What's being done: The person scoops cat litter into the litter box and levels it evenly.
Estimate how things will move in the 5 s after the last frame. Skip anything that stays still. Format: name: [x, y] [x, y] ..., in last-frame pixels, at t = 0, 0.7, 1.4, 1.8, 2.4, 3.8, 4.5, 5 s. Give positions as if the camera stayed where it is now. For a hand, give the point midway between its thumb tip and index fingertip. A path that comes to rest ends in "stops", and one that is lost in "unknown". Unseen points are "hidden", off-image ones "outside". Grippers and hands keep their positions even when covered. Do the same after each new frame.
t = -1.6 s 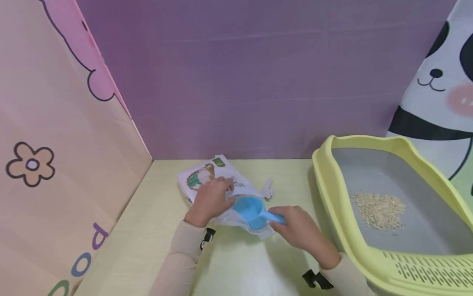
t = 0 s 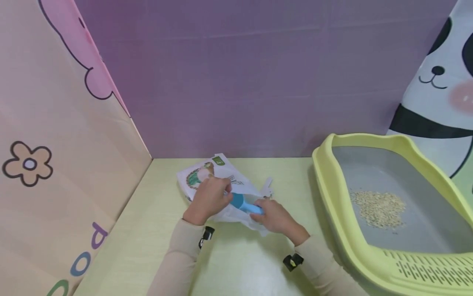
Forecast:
blue plastic scoop: [241, 203] [238, 202] [245, 204] [250, 206] [252, 209] [264, 212] [294, 202] [323, 188]
right hand: [254, 215] [250, 216] [259, 217] [263, 223] [265, 228] [287, 230] [319, 219] [347, 208]

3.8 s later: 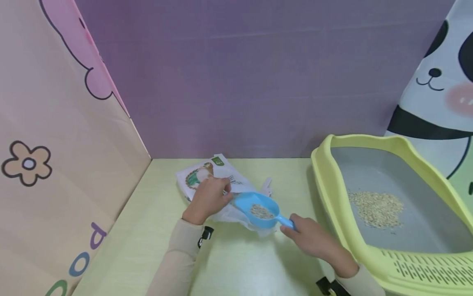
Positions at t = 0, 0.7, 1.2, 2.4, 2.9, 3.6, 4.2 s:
blue plastic scoop: [264, 212] [294, 202] [322, 188] [367, 177] [380, 181] [386, 187] [387, 184]
right hand: [286, 230] [318, 219] [346, 208] [389, 204] [400, 202] [406, 204] [408, 199]

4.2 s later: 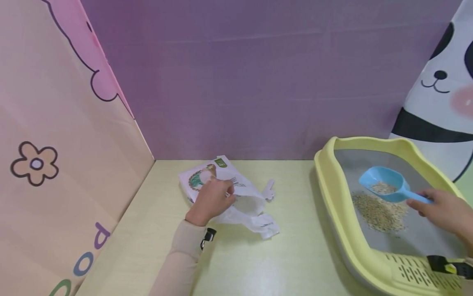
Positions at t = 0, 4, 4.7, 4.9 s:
blue plastic scoop: [392, 187] hidden [308, 198] [288, 209]

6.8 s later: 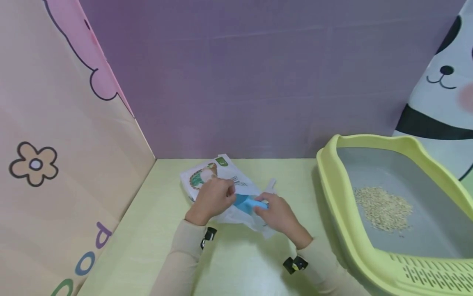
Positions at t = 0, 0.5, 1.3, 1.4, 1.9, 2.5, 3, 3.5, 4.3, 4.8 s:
blue plastic scoop: [248, 203] [248, 204] [249, 206] [249, 206] [249, 206] [254, 208] [262, 212] [275, 213] [324, 185] [350, 174]
right hand: [255, 205] [256, 207] [262, 217] [262, 218] [263, 220] [270, 222] [285, 225] [303, 228] [350, 207] [372, 202]

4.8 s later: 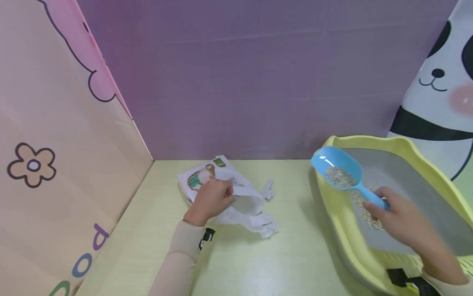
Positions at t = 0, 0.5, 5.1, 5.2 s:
blue plastic scoop: [345, 173] [372, 173] [399, 179] [399, 175]
right hand: [367, 201] [393, 198] [423, 195] [421, 192]

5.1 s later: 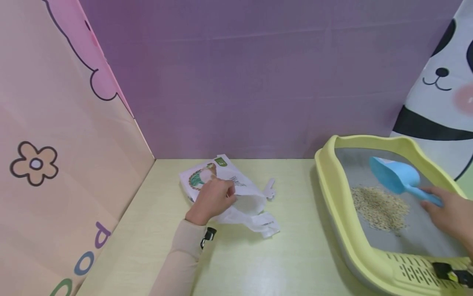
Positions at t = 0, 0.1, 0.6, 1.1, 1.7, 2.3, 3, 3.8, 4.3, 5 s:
blue plastic scoop: [402, 179] [401, 175] [370, 153] [317, 163] [301, 180] [301, 187] stops
left hand: [235, 196] [235, 196] [236, 193] [237, 195] [237, 197] [238, 198] [237, 198] [238, 199] [240, 202] [243, 208]
right hand: [427, 196] [424, 192] [392, 177] [326, 185] [302, 193] [301, 200] [304, 202] [307, 201] [290, 200] [258, 191]

